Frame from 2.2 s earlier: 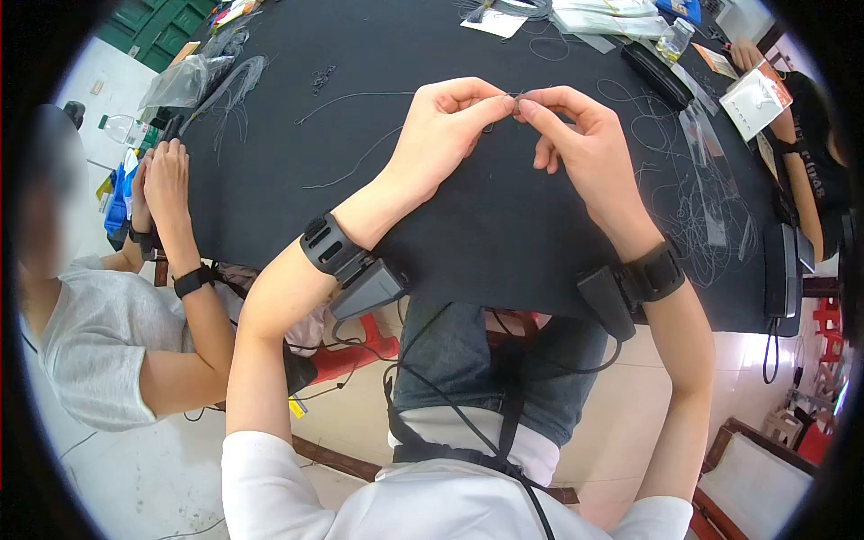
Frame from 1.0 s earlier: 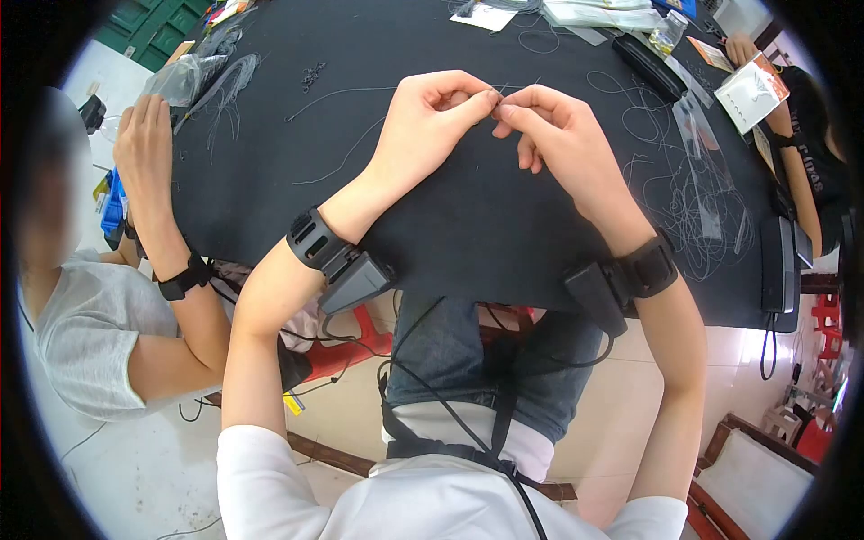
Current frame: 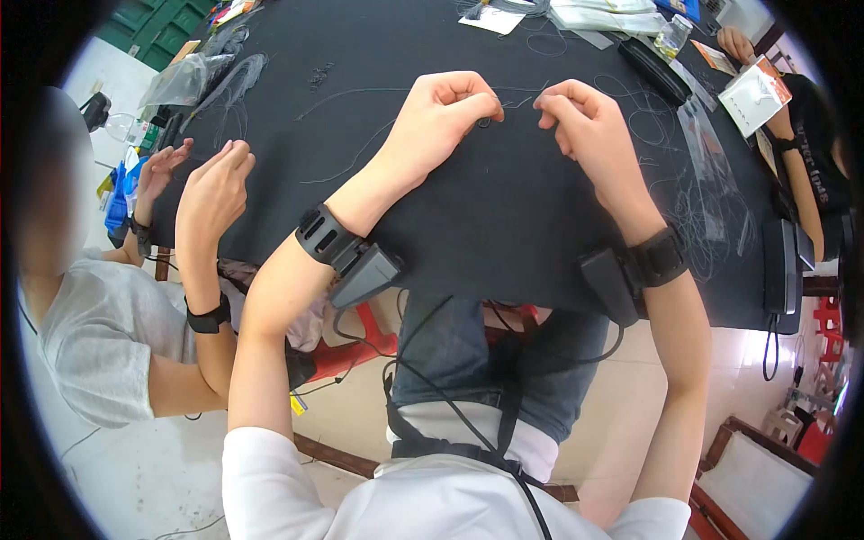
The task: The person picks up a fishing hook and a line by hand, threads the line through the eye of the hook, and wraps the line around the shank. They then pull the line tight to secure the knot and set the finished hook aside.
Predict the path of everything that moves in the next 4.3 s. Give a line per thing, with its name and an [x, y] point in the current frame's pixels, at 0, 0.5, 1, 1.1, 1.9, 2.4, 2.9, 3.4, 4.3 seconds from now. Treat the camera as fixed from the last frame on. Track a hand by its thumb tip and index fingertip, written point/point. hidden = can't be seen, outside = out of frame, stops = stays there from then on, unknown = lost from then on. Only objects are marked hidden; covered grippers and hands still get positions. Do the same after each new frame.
small dark fishing hook: [499, 115] [503, 114] [503, 116] [503, 116] [503, 121] [514, 119] [518, 108] [519, 108] [529, 93]
thin gray fishing line: [390, 123] [393, 121] [395, 120] [395, 120] [396, 121] [397, 121] [399, 118] [399, 118] [474, 165]
left hand: [494, 102]/[500, 119] [501, 103]/[504, 119] [499, 107]/[503, 121] [499, 109]/[503, 121] [499, 112]/[505, 127] [508, 114]/[514, 126] [512, 107]/[520, 117] [513, 108]/[519, 116] [515, 87]/[525, 108]
right hand: [546, 100]/[536, 105] [518, 112]/[514, 111] [523, 115]/[517, 114] [526, 115]/[521, 115] [551, 90]/[542, 77] [526, 115]/[521, 112] [535, 106]/[529, 104] [529, 110]/[526, 108] [479, 160]/[473, 188]

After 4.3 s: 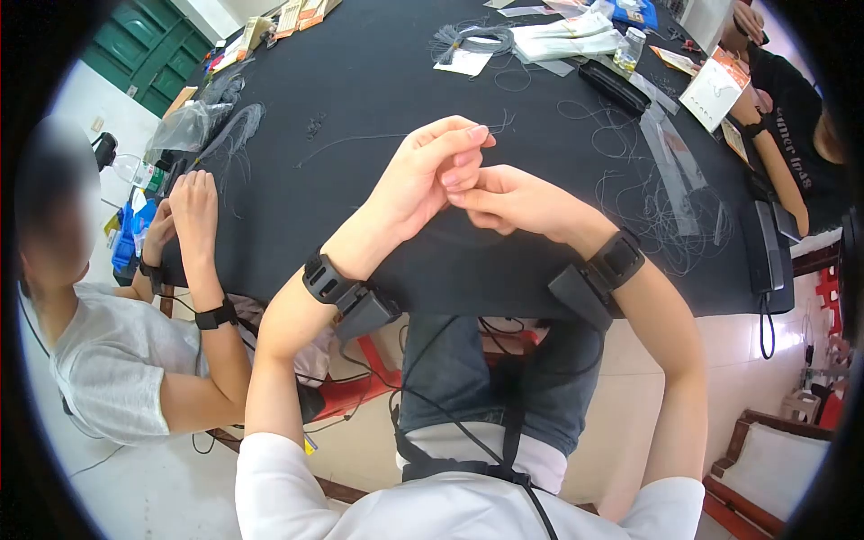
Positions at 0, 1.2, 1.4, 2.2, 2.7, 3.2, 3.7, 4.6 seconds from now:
thin gray fishing line: [450, 197] [508, 197] stops
right hand: [454, 193]/[452, 218] [496, 135]/[485, 136] [494, 136]/[485, 141] [492, 136]/[484, 137] [491, 138]/[482, 141] [490, 139]/[489, 143] [490, 138]/[486, 142] [491, 137]/[486, 131]

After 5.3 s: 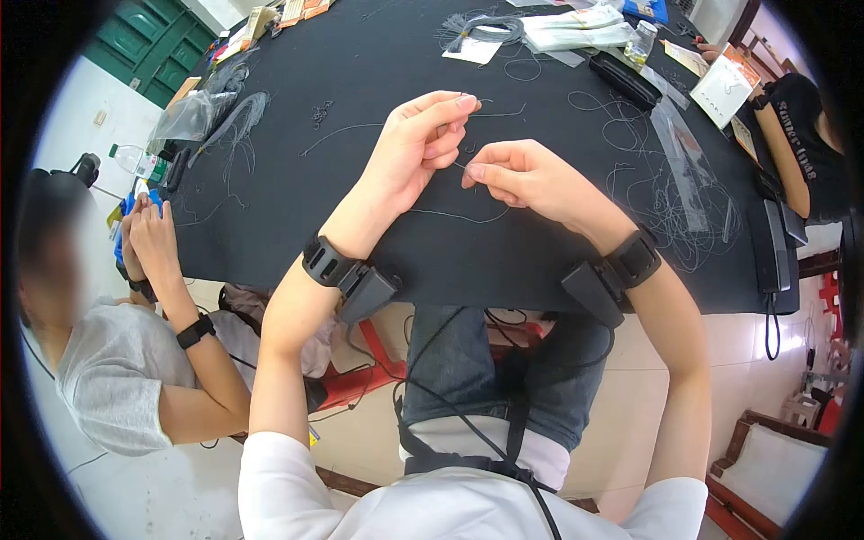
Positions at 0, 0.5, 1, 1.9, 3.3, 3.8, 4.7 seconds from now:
small dark fishing hook: [478, 103] [484, 114] [486, 117] [492, 121] [456, 101] [465, 115] [485, 119]
thin gray fishing line: [468, 170] [471, 174] [493, 194] [504, 181] [526, 108] [544, 121] [563, 162]
left hand: [464, 102]/[474, 110] [473, 110]/[483, 118] [473, 114]/[482, 119] [482, 120]/[488, 120] [455, 104]/[454, 105] [459, 117]/[457, 115] [478, 123]/[475, 122]
right hand: [472, 170]/[466, 188] [475, 176]/[471, 194] [490, 157]/[478, 154] [505, 124]/[500, 127] [608, 64]/[590, 60] [587, 74]/[575, 56] [551, 105]/[533, 99]

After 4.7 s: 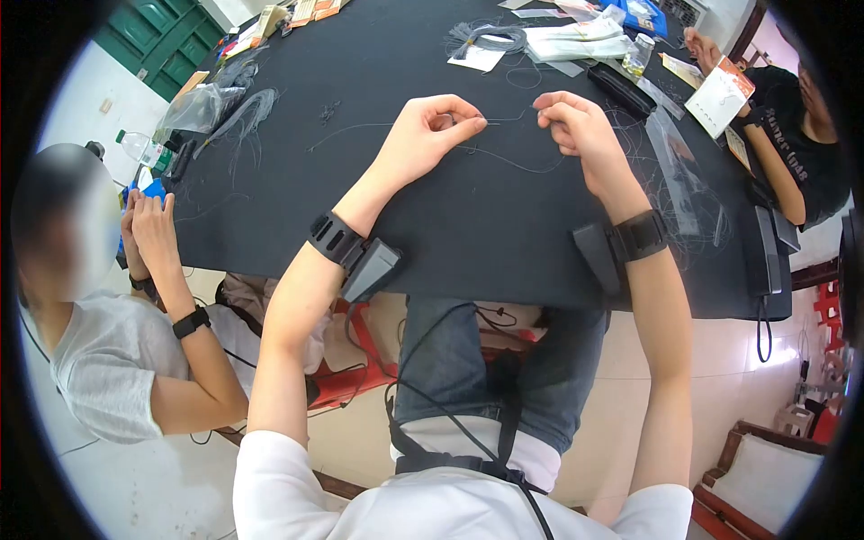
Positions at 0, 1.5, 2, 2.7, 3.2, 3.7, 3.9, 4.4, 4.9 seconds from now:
thin gray fishing line: [559, 165] [525, 166] [540, 168] [521, 148] [512, 144] [511, 143] [512, 143] [507, 143] [510, 161]
right hand: [549, 110]/[532, 105] [508, 138]/[505, 143] [523, 121]/[515, 123] [515, 118]/[510, 119] [509, 124]/[506, 123] [507, 125]/[505, 123] [509, 123]/[504, 123] [505, 123]/[500, 126] [498, 135]/[490, 143]

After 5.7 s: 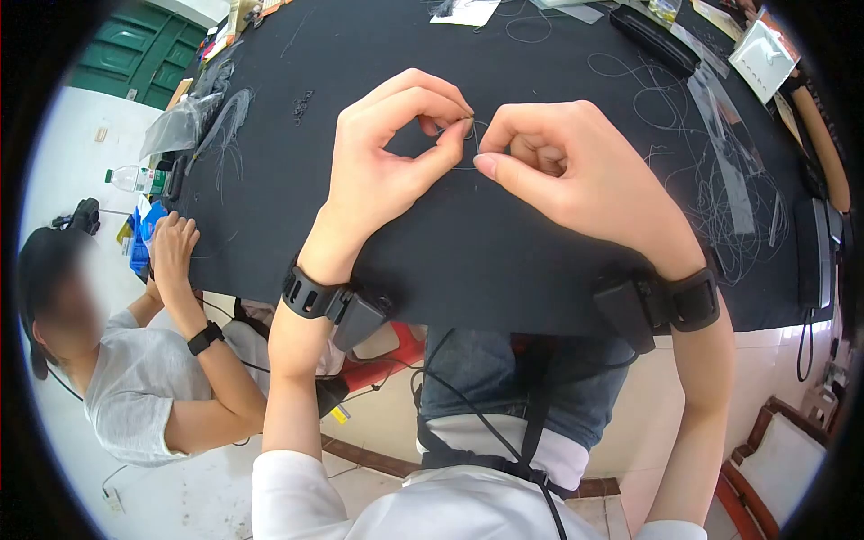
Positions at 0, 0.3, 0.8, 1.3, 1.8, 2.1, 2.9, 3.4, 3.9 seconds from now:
small dark fishing hook: [473, 120] [482, 133] [499, 148] [483, 131] [471, 115] [474, 120] [504, 146] [483, 119] [491, 125]
thin gray fishing line: [477, 151] [506, 168] [550, 171] [530, 171] [476, 158] [475, 135] [530, 163] [474, 140] [546, 176]
left hand: [461, 128]/[459, 121] [472, 142]/[472, 135] [478, 156]/[489, 147] [471, 140]/[476, 130] [456, 123]/[460, 114] [464, 126]/[464, 120] [485, 154]/[493, 145] [468, 129]/[476, 117] [474, 133]/[479, 124]
right hand: [491, 160]/[504, 164] [499, 141]/[511, 147] [519, 104]/[523, 108] [506, 125]/[514, 131] [493, 150]/[496, 154] [486, 148]/[499, 156] [505, 118]/[505, 126] [479, 148]/[486, 163] [514, 102]/[519, 116]

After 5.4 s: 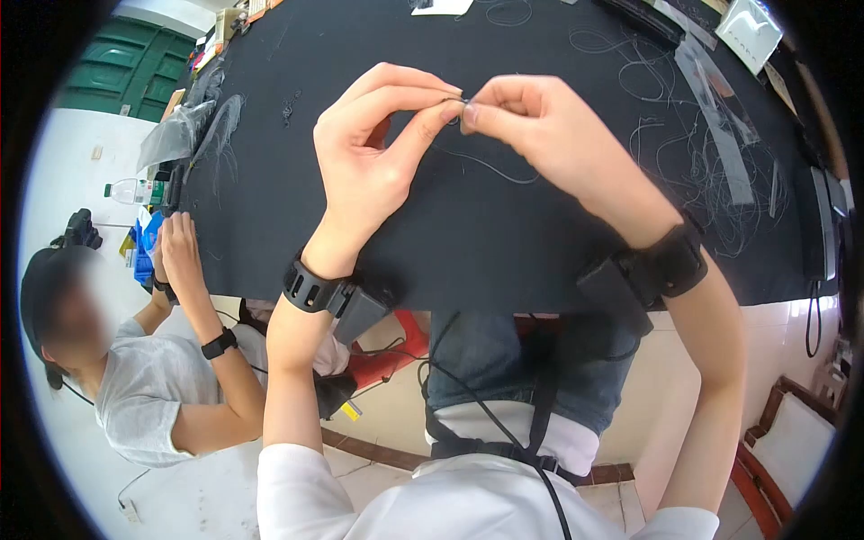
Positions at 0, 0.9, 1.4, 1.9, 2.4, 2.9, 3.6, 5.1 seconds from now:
small dark fishing hook: [463, 100] [487, 124] [473, 112] [460, 109] [483, 121] [454, 92] [487, 126] [473, 118]
thin gray fishing line: [520, 181] [541, 164] [523, 164] [522, 164] [533, 168] [512, 185] [533, 196] [537, 202]
left hand: [454, 111]/[455, 98] [471, 132]/[478, 122] [456, 121]/[463, 107] [457, 117]/[460, 108] [466, 129]/[470, 118] [440, 103]/[442, 88] [469, 129]/[475, 119] [465, 125]/[475, 114]
right hand: [469, 116]/[467, 131] [487, 80]/[486, 103] [471, 110]/[478, 121] [471, 105]/[475, 116] [484, 79]/[484, 99] [461, 117]/[466, 130] [482, 87]/[480, 114] [483, 95]/[482, 124]

